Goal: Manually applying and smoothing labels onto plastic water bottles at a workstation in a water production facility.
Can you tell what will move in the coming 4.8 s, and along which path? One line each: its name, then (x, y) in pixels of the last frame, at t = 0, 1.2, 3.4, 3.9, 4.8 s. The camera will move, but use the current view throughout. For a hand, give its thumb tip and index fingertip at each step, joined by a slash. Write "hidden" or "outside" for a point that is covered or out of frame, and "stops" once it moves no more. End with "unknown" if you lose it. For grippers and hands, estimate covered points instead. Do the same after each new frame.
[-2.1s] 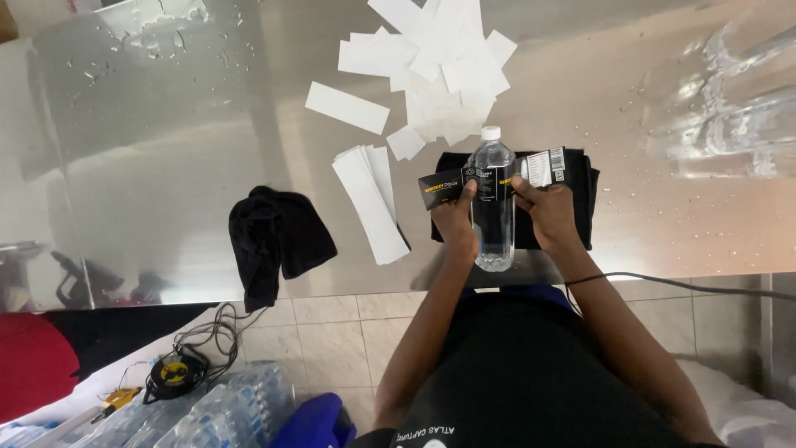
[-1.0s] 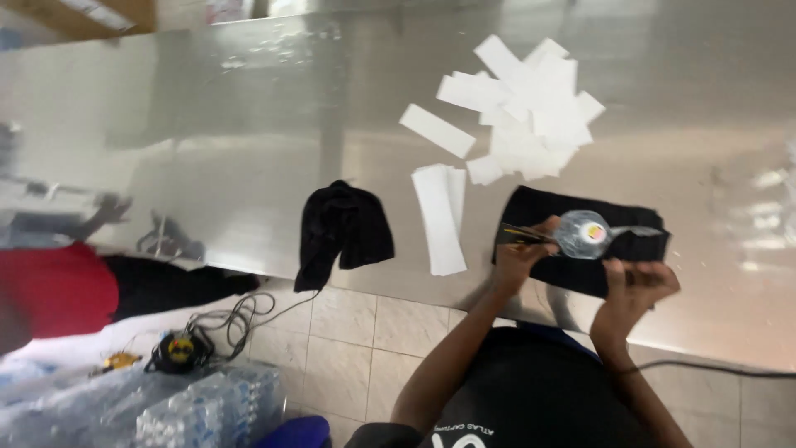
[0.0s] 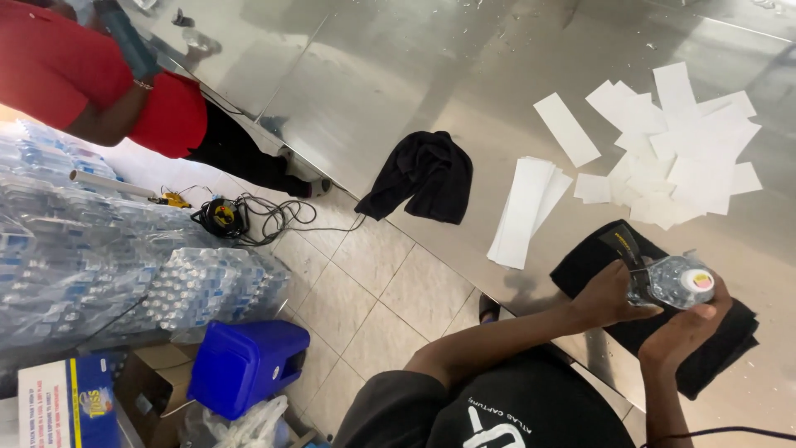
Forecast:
clear water bottle: (668, 283) (641, 269) outside stops
black printed bottle label: (639, 281) (616, 265) (268, 71) hidden hidden
clear water bottle: hidden hidden (783, 363) (634, 291) (657, 282)
black printed bottle label: hidden hidden (521, 208) (523, 206) (579, 287)
left hand: (659, 312)/(658, 265) (652, 326)/(625, 251) (502, 267)/(514, 249) (508, 249)/(505, 245) (578, 270)/(591, 250)
right hand: (708, 313)/(706, 277) (599, 278)/(616, 258) outside (645, 254)/(681, 256) (584, 273)/(585, 261)

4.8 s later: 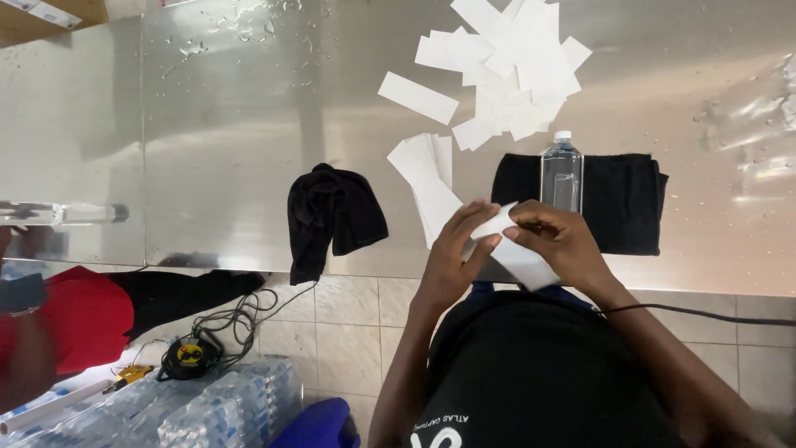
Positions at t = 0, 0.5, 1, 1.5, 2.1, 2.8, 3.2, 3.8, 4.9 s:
black printed bottle label: (512, 246) (520, 239) (558, 211) (611, 159) (611, 179) (621, 174) (609, 180) (622, 179) (586, 166)
white backing paper strip: hidden hidden hidden hidden (559, 180) (538, 162) (539, 176) (545, 167) (452, 97)
left hand: (499, 238)/(499, 210) (486, 215)/(498, 214) (483, 150)/(490, 156) (605, 199)/(604, 170) (542, 184)/(547, 182) (489, 171)/(512, 165) (535, 171)/(556, 169) (567, 190)/(578, 171) (611, 209)/(602, 155)
right hand: (507, 233)/(501, 221) (528, 238)/(515, 220) (575, 212)/(568, 204) (641, 171)/(630, 175) (622, 191)/(612, 182) (619, 176)/(608, 188) (623, 173)/(608, 182) (638, 172)/(618, 182) (598, 188)/(608, 155)

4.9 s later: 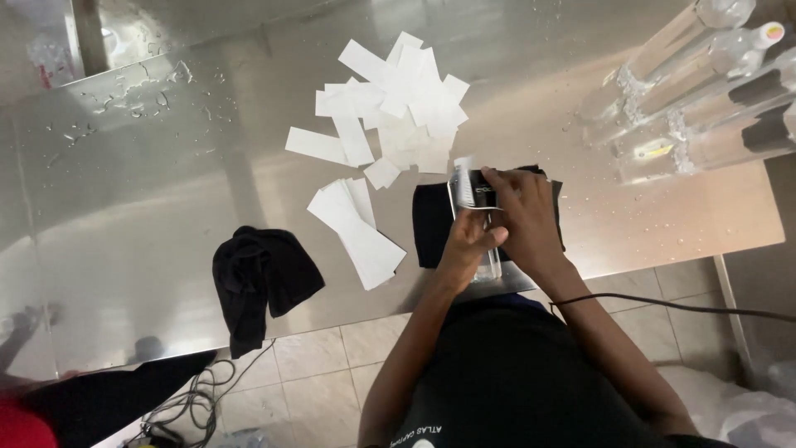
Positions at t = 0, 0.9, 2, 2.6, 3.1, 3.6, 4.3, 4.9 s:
clear water bottle: (479, 224) (479, 224) (479, 224) (479, 224) (478, 203) (485, 196) (482, 218) (487, 214)
black printed bottle label: (480, 189) (481, 241) (472, 189) (471, 188) (479, 187) (488, 210) (464, 224) (463, 215)
left hand: (506, 227)/(490, 178) (488, 248)/(464, 200) (449, 196)/(438, 197) (448, 193)/(435, 195) (460, 185)/(446, 183) (475, 210)/(459, 192) (486, 233)/(457, 198) (505, 270)/(463, 228)
right hand: (495, 207)/(493, 179) (485, 223)/(487, 220) (486, 182)/(499, 183) (484, 182)/(495, 184) (488, 169)/(495, 173) (508, 178)/(518, 165) (529, 210)/(474, 192) (464, 246)/(486, 193)

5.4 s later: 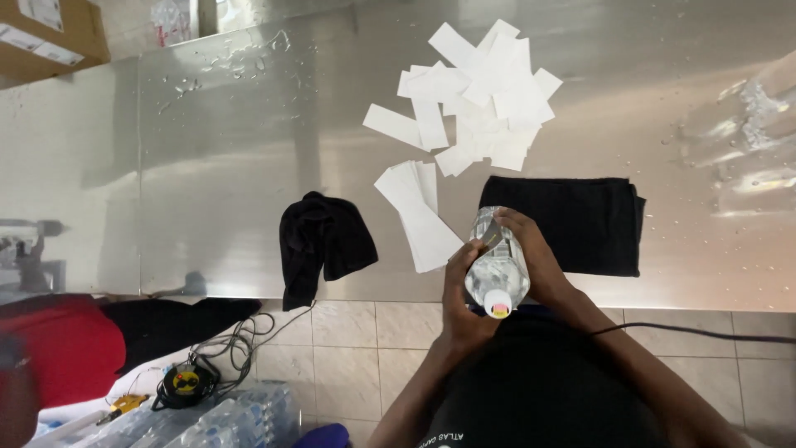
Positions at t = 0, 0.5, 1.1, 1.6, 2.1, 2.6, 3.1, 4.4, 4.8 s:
clear water bottle: (496, 261) (338, 287) (241, 284) (175, 283) (175, 283) (175, 283) hidden hidden hidden
black printed bottle label: (493, 236) (333, 286) (231, 285) (165, 285) (165, 285) (165, 285) hidden hidden hidden
clear water bottle: hidden hidden outside (697, 212) (544, 229) stops
black printed bottle label: hidden hidden (400, 219) (400, 219) (412, 214) (469, 225) (502, 254) (526, 264) (521, 242)
left hand: (518, 302)/(473, 250) (354, 294)/(317, 273) (292, 194)/(237, 218) (301, 267)/(287, 263) (450, 257)/(447, 247) (442, 237)/(457, 227) (505, 267)/(510, 243) (502, 236)/(508, 235) (503, 231)/(504, 223)
right hand: (491, 262)/(497, 221) (433, 276)/(422, 219) outside (688, 206)/(706, 204) (520, 219)/(564, 194) (473, 253)/(472, 225) (503, 257)/(500, 255) (530, 270)/(513, 254) (524, 260)/(524, 247)

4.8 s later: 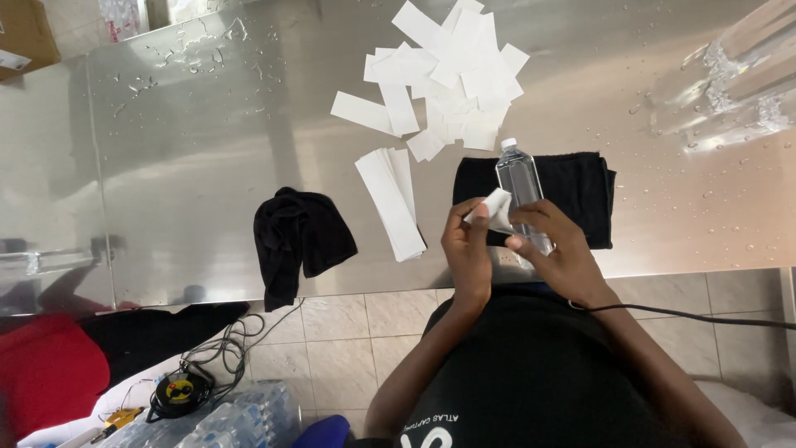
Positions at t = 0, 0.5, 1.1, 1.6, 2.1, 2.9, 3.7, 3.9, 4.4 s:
black printed bottle label: (500, 218) (554, 200) (566, 197) (555, 193) (566, 177) (562, 183) (620, 169) (655, 156) (531, 165)
small white backing paper piece: hidden (500, 204) (489, 216) (479, 201) (457, 197) (467, 185) (459, 143) (440, 127) (414, 111)
left hand: (484, 210)/(484, 201) (491, 221)/(488, 215) (495, 210)/(489, 213) (501, 200)/(517, 194) (475, 189)/(485, 186) (487, 188)/(518, 158) (447, 145)/(457, 144) (465, 126)/(427, 138) (486, 186)/(498, 190)
right hand: (506, 237)/(506, 223) (576, 204)/(579, 203) (560, 219)/(571, 216) (560, 212)/(561, 199) (645, 182)/(599, 168) (573, 181)/(556, 188) (641, 178)/(630, 168) (655, 164)/(659, 145) (536, 219)/(536, 212)

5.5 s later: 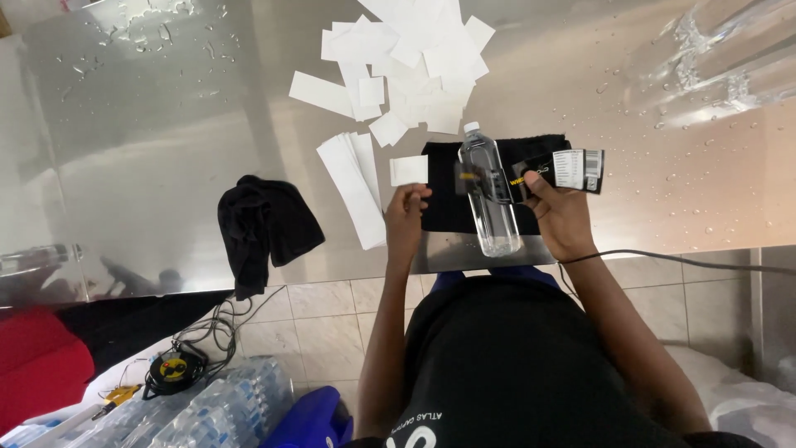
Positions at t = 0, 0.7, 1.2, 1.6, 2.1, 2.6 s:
clear water bottle: (489, 193) (489, 193) (489, 193) (489, 193) (491, 188) (492, 165)
black printed bottle label: (529, 174) (487, 171) (486, 166) (486, 165) (489, 166) (493, 170)
left hand: (416, 194)/(425, 188) (466, 176)/(444, 175) (466, 167)/(444, 170) (467, 166)/(441, 169) (478, 159)/(452, 159) (482, 170)/(463, 176)
right hand: (529, 169)/(529, 168) (499, 161)/(529, 145) (496, 156)/(518, 143) (497, 153)/(515, 143) (496, 145)/(511, 152) (524, 148)/(551, 129)

